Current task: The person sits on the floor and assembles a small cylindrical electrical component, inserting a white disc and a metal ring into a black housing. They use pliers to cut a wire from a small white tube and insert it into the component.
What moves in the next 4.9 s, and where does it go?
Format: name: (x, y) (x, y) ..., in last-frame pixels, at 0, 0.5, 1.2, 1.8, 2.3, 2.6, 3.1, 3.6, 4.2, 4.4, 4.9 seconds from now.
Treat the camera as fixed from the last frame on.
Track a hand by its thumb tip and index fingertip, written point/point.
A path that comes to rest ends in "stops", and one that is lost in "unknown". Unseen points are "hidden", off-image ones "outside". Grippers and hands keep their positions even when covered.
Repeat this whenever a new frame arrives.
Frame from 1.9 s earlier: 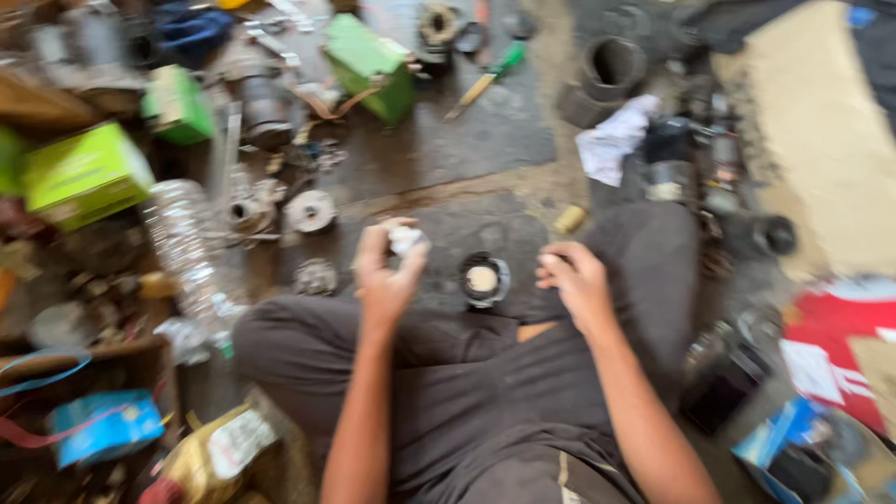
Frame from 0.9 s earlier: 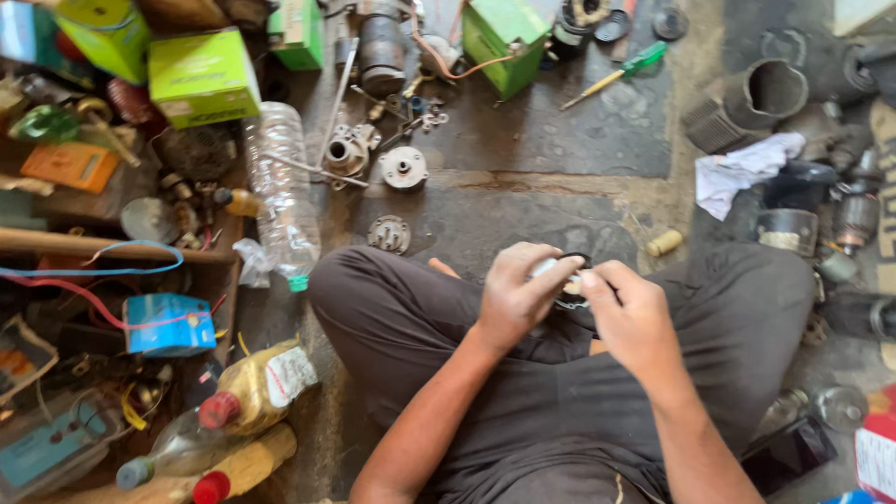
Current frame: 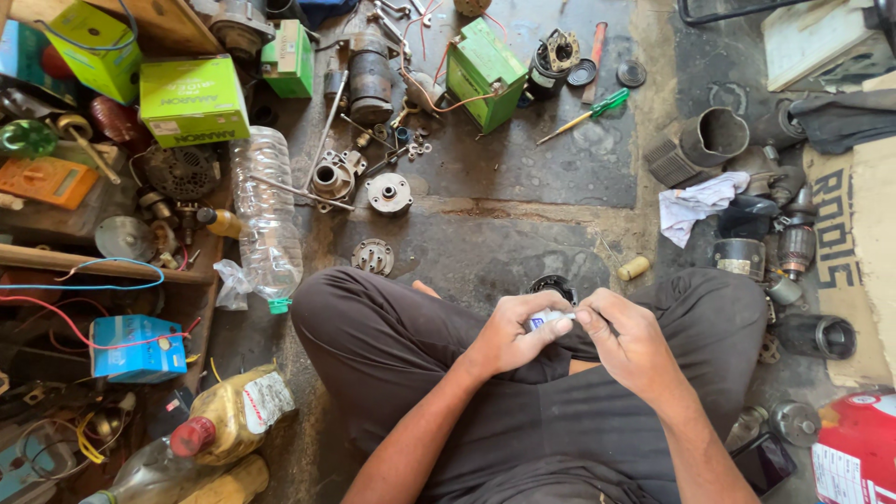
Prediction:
small white glue bottle: (547, 321) (557, 307) (504, 271) (504, 265) (463, 344) (432, 402) outside (399, 485) outside outside (310, 440)
green-handled screwdriver: (587, 115) (587, 115) (587, 115) (603, 137) (593, 175) hidden hidden hidden (640, 180) stops
left hand: (569, 323)/(569, 312) (566, 314)/(569, 292) (519, 268)/(521, 252) (516, 259)/(518, 251) (504, 254)/(505, 249) unknown
right hand: (580, 312)/(586, 314) (585, 313)/(582, 300) (583, 186)/(581, 163) (580, 188)/(590, 186) (583, 214)/(603, 193) unknown

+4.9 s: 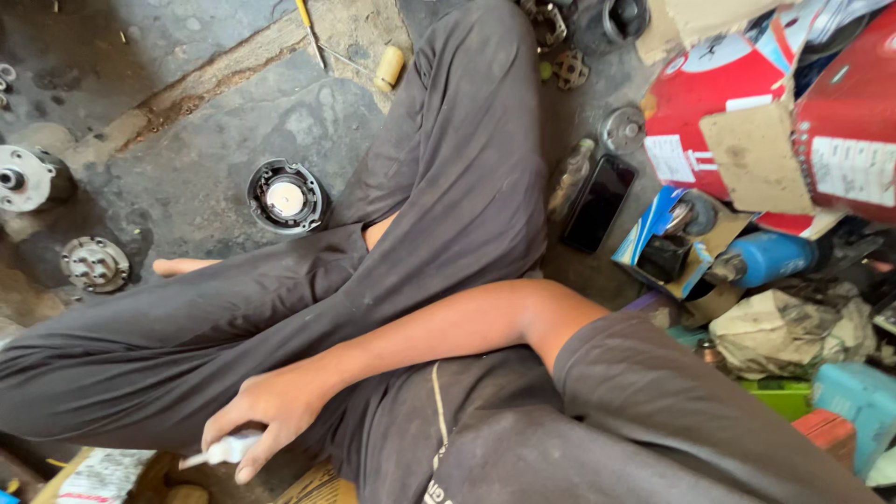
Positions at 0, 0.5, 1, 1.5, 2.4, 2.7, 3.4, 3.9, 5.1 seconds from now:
small white glue bottle: (228, 449) (438, 291) (480, 231) (498, 273) (435, 188) (453, 196) (442, 151) (429, 141) (420, 182)
red-handled pliers: hidden (422, 412) (466, 346) (464, 296) (561, 224) (540, 229) (541, 164) (559, 147) (538, 187)
left hand: (331, 377)/(310, 355) (455, 333)/(418, 258) (493, 249)/(472, 195) (526, 301)/(490, 244) (473, 190)/(477, 154) (478, 196)/(472, 158) (480, 152)/(475, 120) (473, 140)/(469, 89) (454, 168)/(449, 136)
right hand: (249, 482)/(210, 461) (440, 318)/(443, 267) (489, 274)/(506, 181) (486, 291)/(478, 295) (585, 250)/(575, 236) (568, 262)/(546, 235) (559, 176)/(552, 163) (585, 198)/(572, 166) (559, 210)/(548, 187)

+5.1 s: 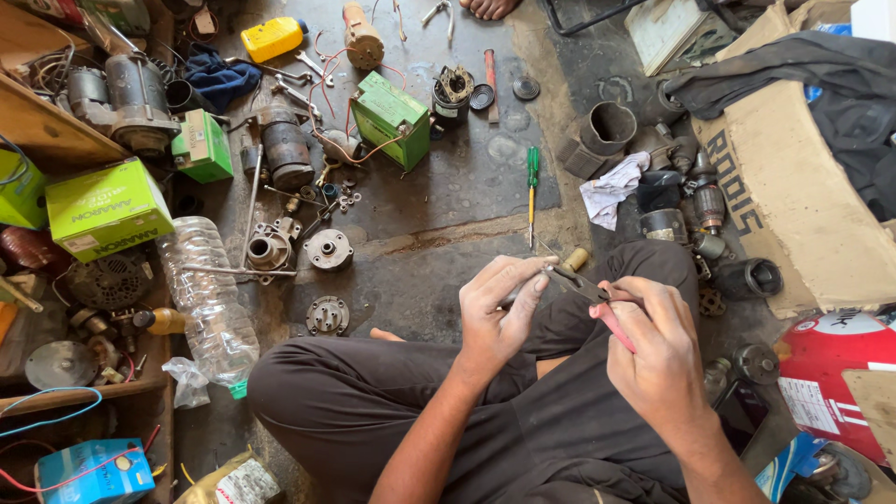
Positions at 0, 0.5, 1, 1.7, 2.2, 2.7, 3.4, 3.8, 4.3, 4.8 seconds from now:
small white glue bottle: (521, 284) (512, 278) (518, 280) (524, 294) (523, 287) (522, 295) (524, 288) (537, 290) (531, 293) (546, 292)
red-handled pliers: (595, 298) (588, 297) (588, 303) (604, 310) (602, 315) (603, 319) (604, 316) (606, 319) (594, 317) (609, 322)
left hand: (544, 278)/(544, 259) (538, 269)/(529, 252) (542, 272)/(532, 257) (530, 280)/(540, 272) (547, 293)/(541, 274) (547, 295)/(542, 279) (546, 278)/(538, 268) (554, 282)/(551, 266) (548, 283)/(543, 259) (554, 294)/(561, 300)
right hand: (609, 316)/(603, 298) (609, 334)/(590, 305) (603, 335)/(587, 308) (598, 342)/(591, 328) (616, 331)/(603, 314) (612, 325)/(607, 320) (618, 333)/(602, 316) (623, 339)/(606, 323) (608, 349)/(591, 323) (624, 341)/(612, 326)

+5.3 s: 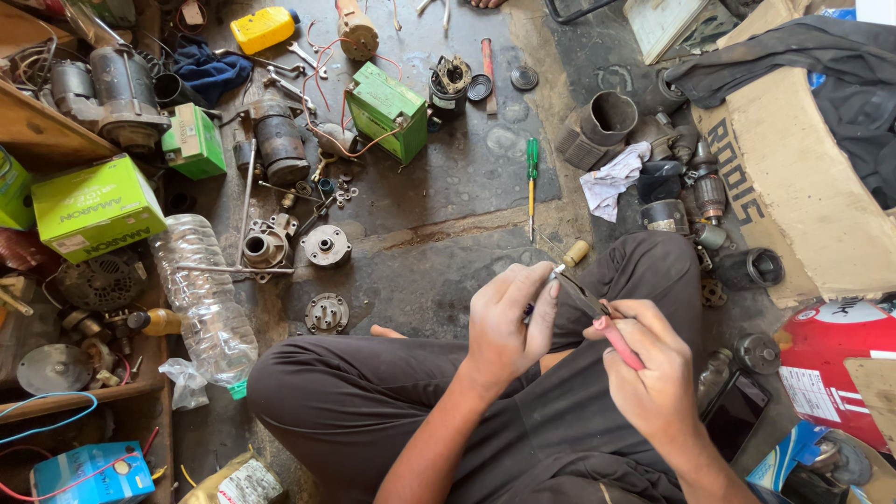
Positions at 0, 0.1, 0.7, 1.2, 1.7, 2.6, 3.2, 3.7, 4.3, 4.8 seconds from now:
small white glue bottle: (542, 291) (543, 290) (542, 293) (542, 300) (536, 301) (528, 329) (533, 303) (513, 282) (436, 262) (445, 272)
red-handled pliers: (601, 318) (598, 321) (600, 320) (597, 320) (598, 322) (593, 321) (597, 312) (615, 274) (508, 280) (508, 280)
left hand: (554, 286)/(552, 267) (555, 285)/(554, 261) (556, 286)/(556, 269) (549, 291)/(559, 296) (554, 289)/(551, 279) (542, 303)/(557, 327) (548, 297)/(545, 281) (533, 269)/(539, 246) (443, 249)/(457, 259) (466, 248)/(466, 228)
right hand: (613, 345)/(599, 325) (604, 354)/(591, 332) (606, 347)/(600, 334) (602, 348)/(599, 335) (610, 341)/(601, 331) (600, 333)/(597, 331) (619, 332)/(608, 324) (615, 313)/(603, 304) (545, 257)/(553, 238) (565, 244)/(566, 234)

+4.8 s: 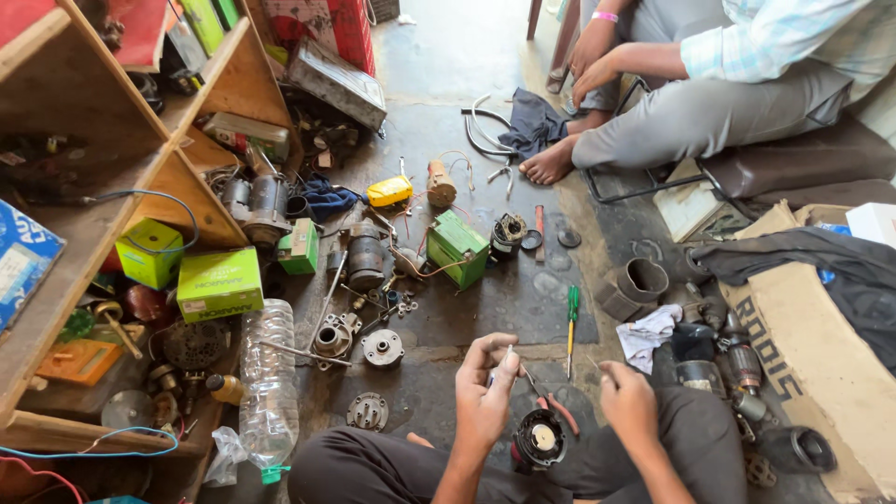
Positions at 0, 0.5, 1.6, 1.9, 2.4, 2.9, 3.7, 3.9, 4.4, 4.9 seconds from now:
small white glue bottle: (497, 372) (536, 422) (541, 434) (540, 433) (541, 434) (537, 427) (539, 418) (538, 414) (498, 355) (551, 375)
metal pick with tan handle: (605, 371) (652, 451) (645, 450) (648, 452) (649, 454) (603, 429) (590, 414) (605, 394) (619, 373) (549, 344)
left hand: (517, 354)/(518, 337) (570, 435)/(566, 415) (577, 450)/(572, 426) (576, 448)/(572, 426) (578, 449)/(574, 427) (577, 430)/(570, 408) (574, 414)/(562, 396) (572, 412)/(564, 396) (514, 346)/(514, 336) (558, 376)/(554, 361)
right hand: (602, 373)/(602, 364) (636, 454)/(636, 432) (652, 475)/(638, 441) (645, 472)/(632, 442) (644, 472)/(631, 442) (638, 473)/(614, 433) (603, 442)/(599, 416) (649, 421)/(643, 400) (606, 376)/(610, 358) (572, 395)/(574, 355)

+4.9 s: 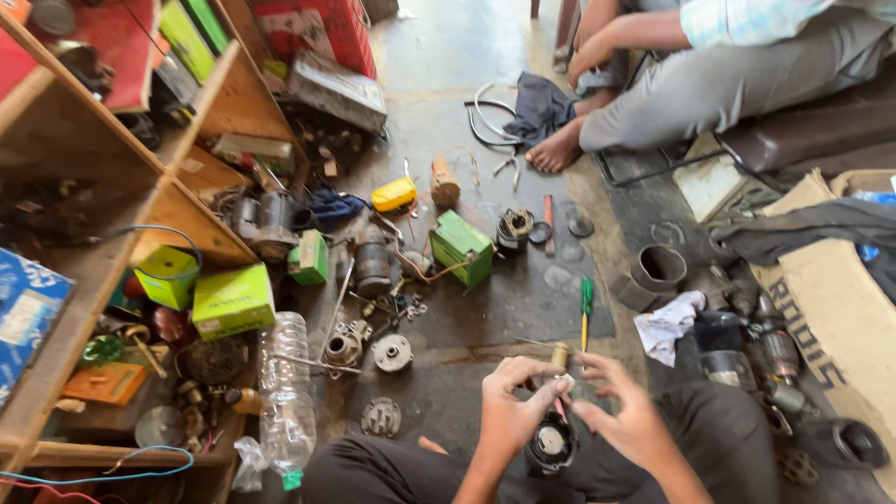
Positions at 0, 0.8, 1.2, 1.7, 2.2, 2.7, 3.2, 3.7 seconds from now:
small white glue bottle: (556, 385) (616, 395) (609, 384) (591, 374) (587, 371) (588, 369) (591, 369) (608, 389)
left hand: (562, 386)/(557, 371) (487, 358)/(476, 337) (484, 368)/(471, 347) (585, 474)/(536, 393) (576, 458)/(543, 401) (520, 403)/(519, 399) (532, 412)/(525, 395) (575, 434)/(568, 410)
right hand: (583, 404)/(584, 363) (599, 403)/(600, 385) (596, 390)/(599, 369) (578, 379)/(584, 363) (576, 378)/(581, 362) (576, 374)/(580, 358) (575, 373)/(598, 351) (532, 147)/(534, 89)

